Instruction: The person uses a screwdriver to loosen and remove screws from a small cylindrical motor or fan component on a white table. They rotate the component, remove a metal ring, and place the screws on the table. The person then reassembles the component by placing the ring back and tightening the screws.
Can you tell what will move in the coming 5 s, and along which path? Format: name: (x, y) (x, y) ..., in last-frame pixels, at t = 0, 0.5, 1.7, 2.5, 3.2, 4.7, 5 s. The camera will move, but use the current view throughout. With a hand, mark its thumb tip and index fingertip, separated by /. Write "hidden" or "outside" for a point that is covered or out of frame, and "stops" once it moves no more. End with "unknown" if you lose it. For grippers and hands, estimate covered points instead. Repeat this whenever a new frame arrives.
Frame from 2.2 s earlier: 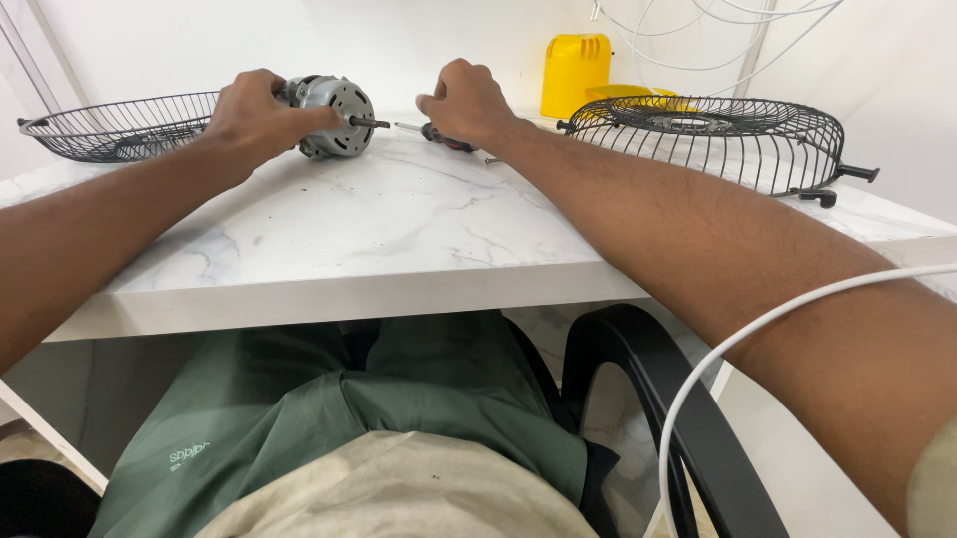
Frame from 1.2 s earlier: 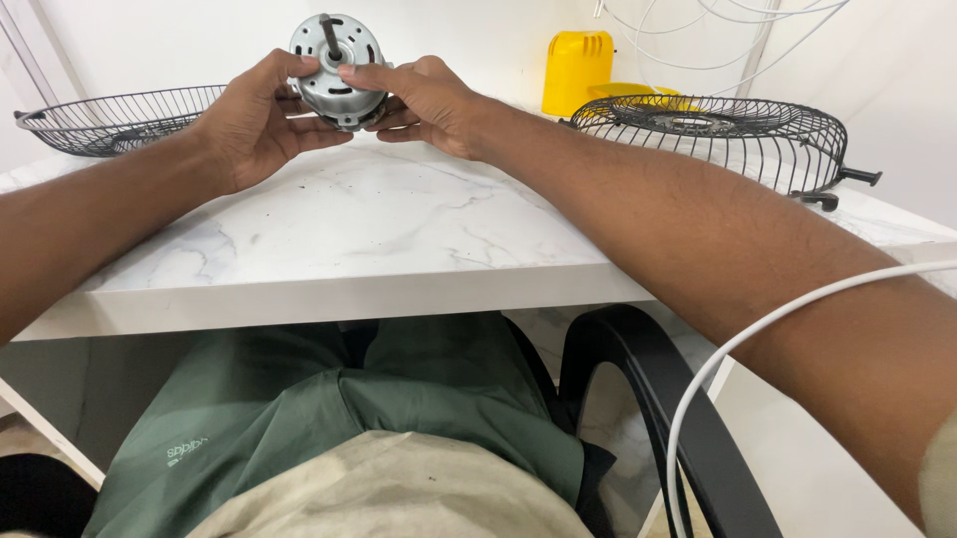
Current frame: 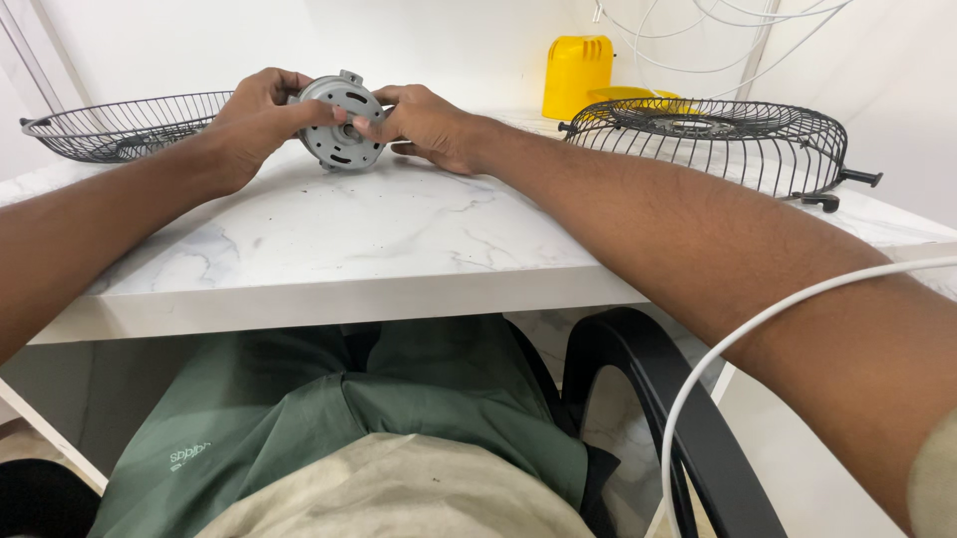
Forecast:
thin silver screw: hidden hidden hidden (407, 158) (341, 81) stops
left hand: (337, 120)/(311, 89) (339, 121)/(334, 96) (330, 128)/(319, 85) (328, 127)/(321, 82) (331, 131)/(330, 85) (330, 116)/(338, 77) (313, 123)/(318, 84)
right hand: (353, 128)/(357, 112) (362, 133)/(350, 114) (459, 171)/(454, 163) (424, 157)/(430, 152) (352, 84)/(365, 81) (354, 87)/(361, 88) (347, 91)/(365, 91)

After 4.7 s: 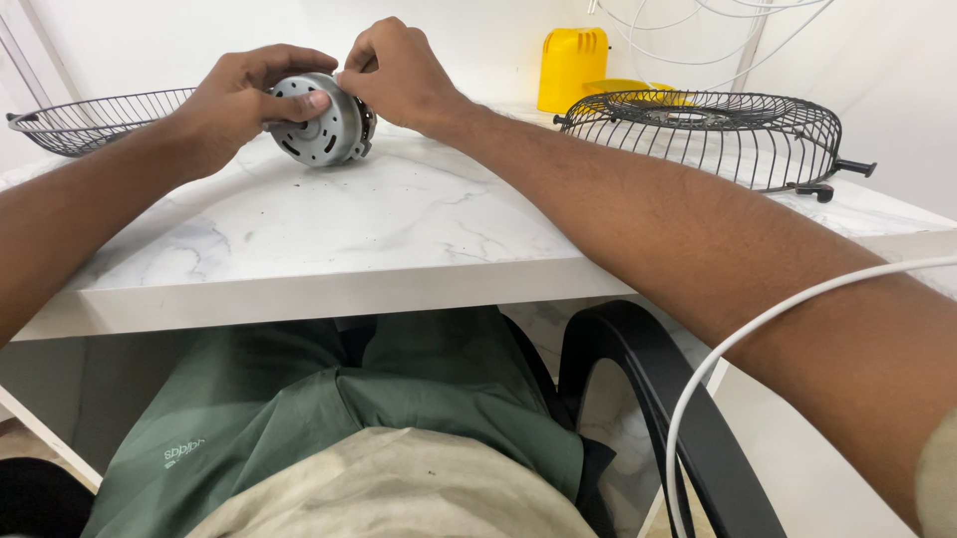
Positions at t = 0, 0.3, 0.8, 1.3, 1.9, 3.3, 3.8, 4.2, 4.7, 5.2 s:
gray cylindrical fan motor: (320, 120) (324, 122) (332, 118) (336, 112) stops
small metal nut: (520, 136) (520, 136) (520, 136) (520, 136) (520, 136) (520, 136) (519, 136) (404, 77) hidden hidden
left hand: (323, 106)/(331, 66) (306, 113)/(311, 74) (335, 134)/(311, 75) (337, 120)/(320, 88) (316, 106)/(294, 88) (308, 93)/(296, 83) (311, 96)/(294, 82) (321, 101)/(308, 79) (324, 123)/(319, 86) (324, 123)/(326, 81)
right hand: (347, 77)/(354, 77) (340, 80)/(359, 81) (337, 77)/(359, 70) (382, 52)/(359, 54) (382, 47)/(378, 60) (525, 120)/(525, 109) (505, 125)/(510, 112) (404, 57)/(404, 53) (375, 80)/(369, 72) (377, 73)/(368, 74)

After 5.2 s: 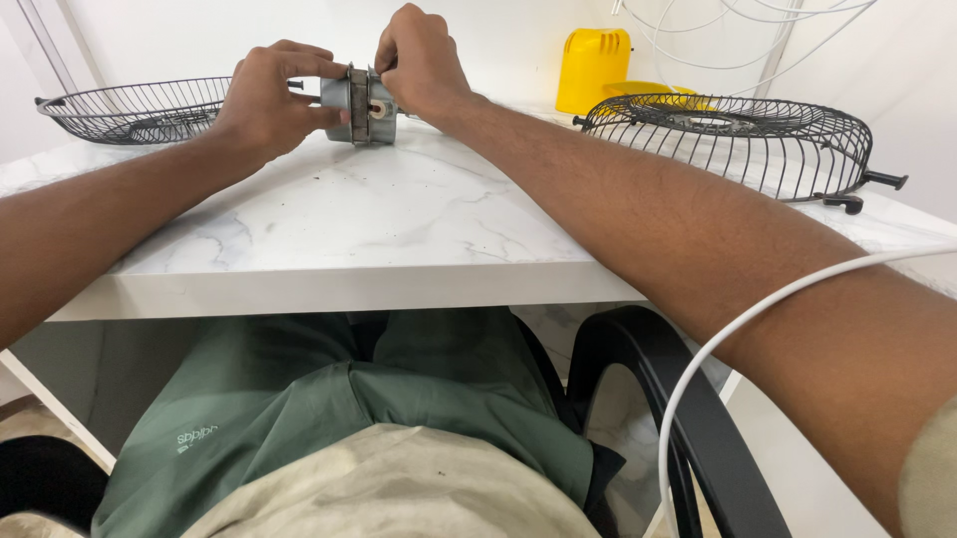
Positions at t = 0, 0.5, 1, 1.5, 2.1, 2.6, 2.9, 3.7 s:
left hand: (342, 119)/(345, 77) (327, 132)/(348, 75) stops

